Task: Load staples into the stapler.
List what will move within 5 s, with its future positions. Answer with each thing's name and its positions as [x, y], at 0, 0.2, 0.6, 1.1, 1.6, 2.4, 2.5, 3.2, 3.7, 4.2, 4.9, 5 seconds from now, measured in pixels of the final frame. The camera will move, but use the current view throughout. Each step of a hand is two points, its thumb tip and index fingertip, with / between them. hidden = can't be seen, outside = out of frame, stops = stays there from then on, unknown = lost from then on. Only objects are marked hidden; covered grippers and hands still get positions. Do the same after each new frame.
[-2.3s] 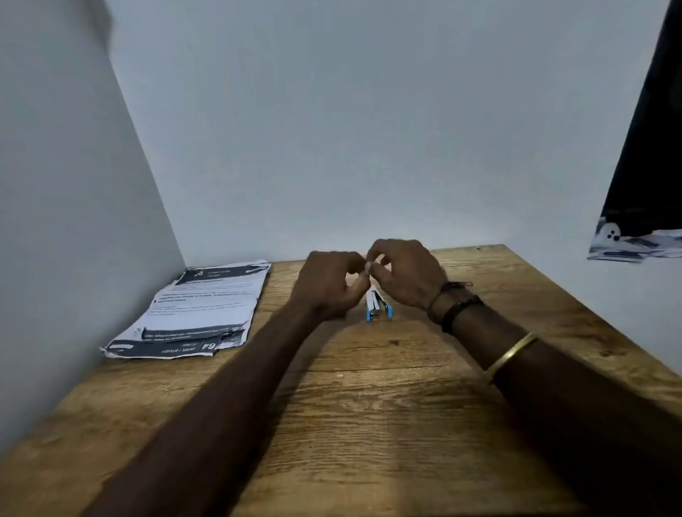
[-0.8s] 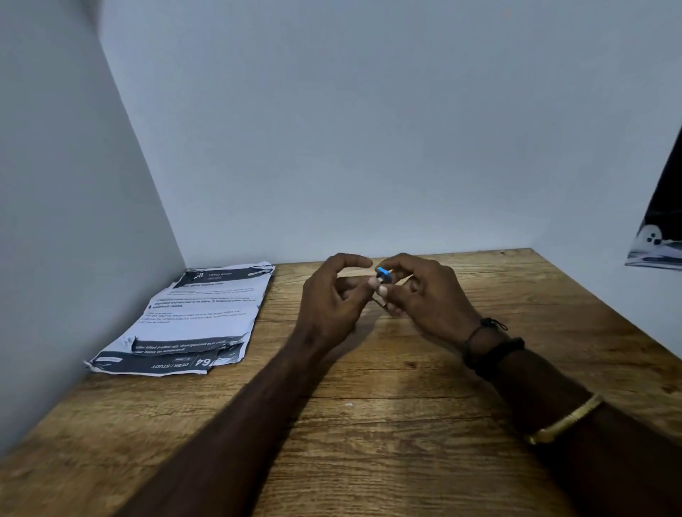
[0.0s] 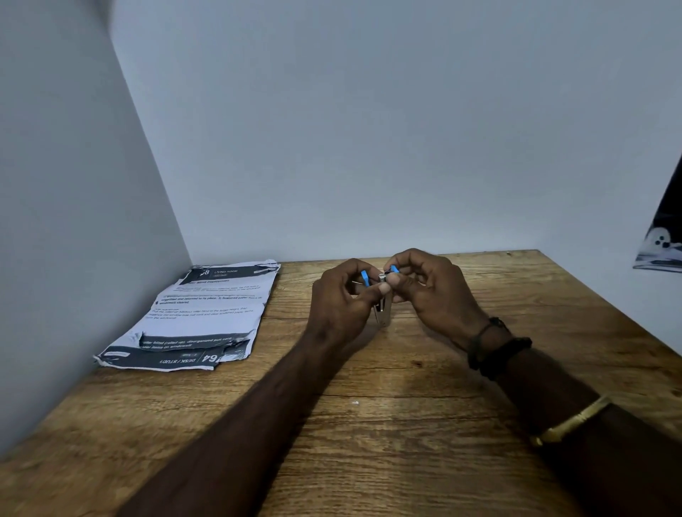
metal stapler with blue tips: [380, 288] [382, 293] [354, 298] [345, 301] [358, 316] [361, 323] [361, 323] [376, 303] [377, 295] [368, 290] [371, 296] [371, 297]
left hand: [388, 284]/[379, 282] [374, 278]/[368, 277] [332, 275]/[340, 275] [332, 274]/[345, 270] [373, 286]/[386, 297] [376, 293]/[391, 314] [376, 293]/[391, 314] [379, 279]/[384, 294] [382, 303]/[378, 298] [377, 294]/[376, 288] [385, 300]/[380, 297] [384, 301]/[380, 298]
right hand: [391, 274]/[387, 272] [398, 267]/[396, 264] [393, 273]/[393, 268] [359, 351]/[365, 332] [398, 274]/[403, 265] [389, 289]/[388, 282] [391, 287]/[390, 282] [405, 274]/[407, 277] [409, 272]/[408, 277] [401, 286]/[386, 280] [412, 290]/[400, 289] [409, 288]/[397, 289]

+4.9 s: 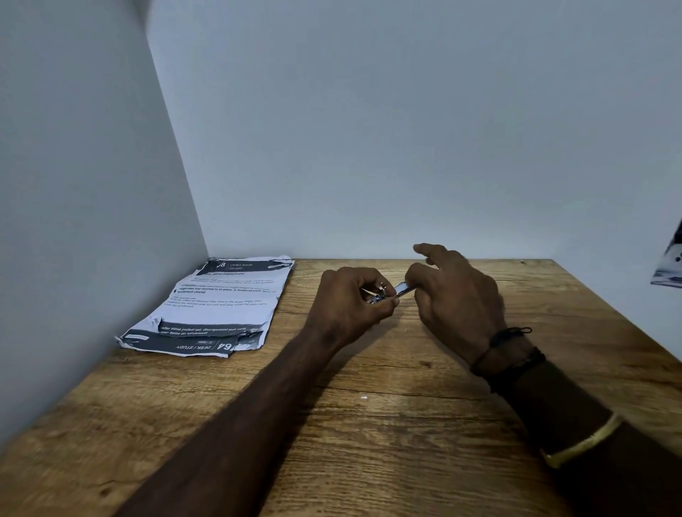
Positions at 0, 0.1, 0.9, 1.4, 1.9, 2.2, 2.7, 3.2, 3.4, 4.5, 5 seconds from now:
metal stapler with blue tips: [384, 295] [384, 296] [398, 313] [407, 329] [382, 338] stops
small blue and white staple box: hidden hidden hidden hidden [365, 309] [365, 309] [360, 297] [374, 278] [374, 280] [378, 289] [382, 291]
short strip of staples: hidden hidden [413, 316] [422, 340] stops
left hand: [397, 300]/[392, 297] [396, 301]/[392, 298] [398, 324]/[390, 318] [404, 341]/[396, 329] [366, 308]/[351, 286] [374, 316]/[360, 284] [375, 306]/[353, 290] [378, 275]/[365, 276] [379, 275]/[363, 280] [381, 282]/[361, 286] [385, 286]/[367, 291]
right hand: [425, 292]/[413, 290] [422, 290]/[410, 290] [417, 305]/[424, 313] [418, 331]/[433, 330] [434, 297]/[436, 306] [428, 301]/[428, 308] [425, 298]/[423, 302] [391, 296]/[388, 275] [391, 296]/[389, 281] [398, 290]/[397, 294] [402, 294]/[402, 297]

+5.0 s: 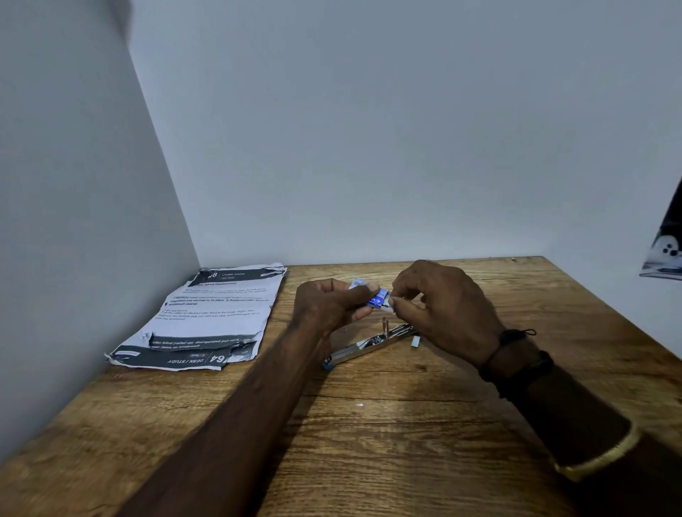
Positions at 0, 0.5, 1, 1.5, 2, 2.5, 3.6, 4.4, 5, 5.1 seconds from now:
small blue and white staple box: [374, 295] [376, 300] [363, 295] [362, 294] [366, 295] [381, 300] [382, 299] [381, 295] [358, 280] [342, 290]
left hand: [377, 290]/[359, 295] [381, 293]/[360, 296] [365, 287]/[342, 291] [360, 285]/[342, 287] [364, 286]/[344, 291] [380, 289]/[365, 292] [384, 290]/[367, 290] [373, 282]/[374, 288] [369, 290]/[364, 284] [355, 297]/[345, 289]
right hand: [394, 297]/[394, 300] [393, 303]/[393, 303] [404, 297]/[409, 298] [410, 335]/[407, 338] [421, 345]/[415, 342] [402, 301]/[396, 293] [395, 299]/[394, 302] [394, 305]/[395, 300] [401, 301]/[400, 298] [408, 331]/[401, 326]

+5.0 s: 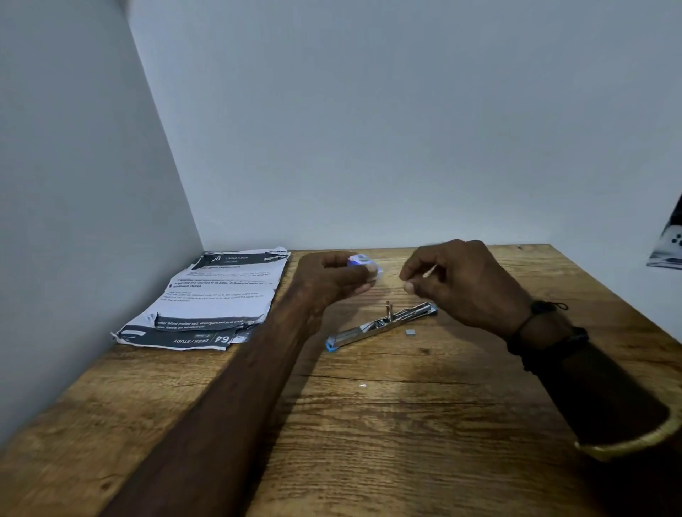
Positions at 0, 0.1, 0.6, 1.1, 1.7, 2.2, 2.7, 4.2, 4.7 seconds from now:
metal stapler with blue tips: [380, 325] [380, 325] [380, 325] [384, 326] [396, 323] stops
small blue and white staple box: [362, 264] [346, 274] [352, 306] hidden hidden hidden hidden hidden hidden
left hand: [374, 274]/[369, 268] [359, 281]/[349, 273] [363, 311]/[343, 315] [397, 317]/[385, 303] [394, 326]/[392, 314] [395, 328]/[394, 315] [392, 325]/[395, 315] [395, 329]/[388, 317] [393, 317]/[387, 308]
right hand: [406, 285]/[405, 282] [412, 315]/[405, 311] [412, 330]/[408, 331] [411, 303]/[408, 304] [409, 314]/[408, 312] [413, 314]/[409, 317] [413, 319]/[406, 316] [425, 314]/[413, 304] [442, 308]/[428, 311]

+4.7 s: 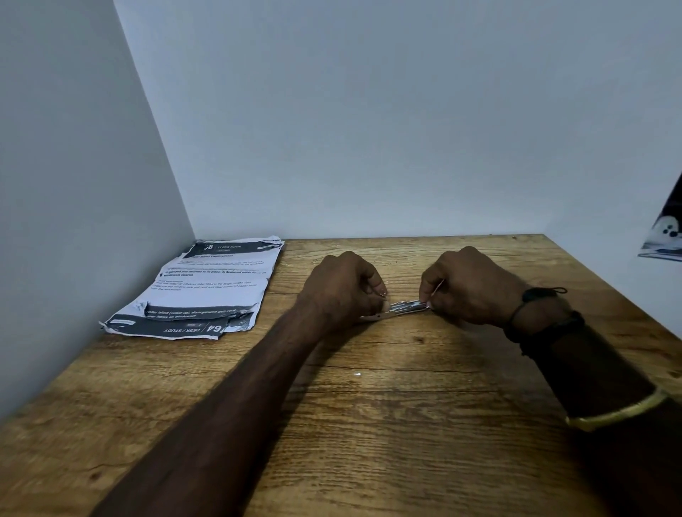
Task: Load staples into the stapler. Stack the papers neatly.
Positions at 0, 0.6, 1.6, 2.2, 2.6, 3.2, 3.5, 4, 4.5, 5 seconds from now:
metal stapler with blue tips: [394, 311] [403, 309] [395, 272] [372, 288] [390, 266] [386, 278] [399, 273] [375, 310] [383, 311] [390, 313]
left hand: [388, 306]/[382, 296] [396, 299]/[398, 289] [390, 281]/[386, 274] [371, 277]/[378, 269] [389, 234]/[403, 266] [388, 245]/[388, 267] [384, 248]/[394, 278] [345, 267]/[342, 277] [253, 244]/[261, 245] [243, 258]/[250, 254]
right hand: [436, 297]/[422, 300] [439, 297]/[423, 300] [418, 288]/[403, 256] [375, 303]/[371, 283] [386, 279]/[401, 236] [380, 289]/[386, 252] [390, 281]/[389, 256] [370, 322]/[369, 292] [278, 259]/[272, 264] [261, 255]/[269, 254]

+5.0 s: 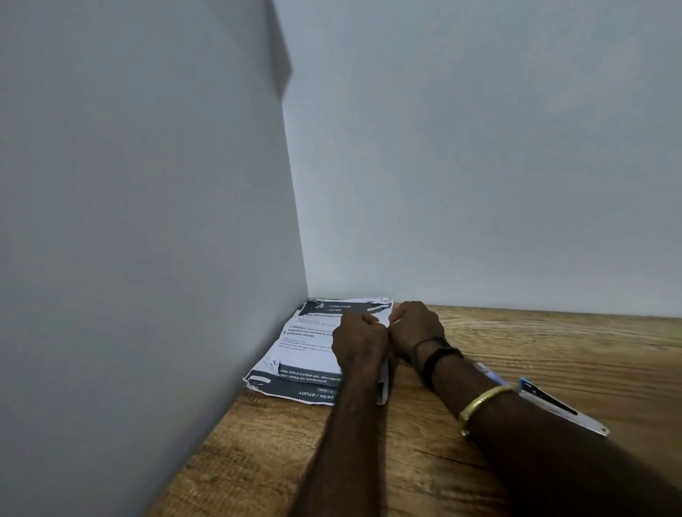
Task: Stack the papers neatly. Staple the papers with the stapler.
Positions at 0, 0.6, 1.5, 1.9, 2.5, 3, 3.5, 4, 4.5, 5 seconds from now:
metal stapler with blue tips: [561, 409] [561, 409] [561, 409] [561, 409] [561, 409] [561, 409] [561, 409] [555, 410] [593, 348] [621, 330]
printed paper sheets with dark bands: [325, 340] [323, 330] [372, 298] [449, 305] [532, 379] [569, 357] [539, 310] [525, 342] [556, 362] [608, 397]
left hand: [371, 324]/[375, 320] [357, 311]/[359, 298] [407, 287]/[408, 278] [509, 309]/[510, 290] [567, 351]/[574, 337] [515, 320]/[522, 313] [459, 290]/[477, 303] [491, 342]/[490, 332] [505, 353]/[521, 328] [544, 366]/[540, 347]
right hand: [385, 322]/[390, 320] [383, 315]/[381, 312] [420, 305]/[423, 301] [516, 313]/[518, 306] [592, 361]/[580, 345] [620, 318]/[617, 321] [622, 319]/[621, 324] [561, 431]/[573, 407] [587, 337]/[589, 342] [609, 333]/[604, 330]

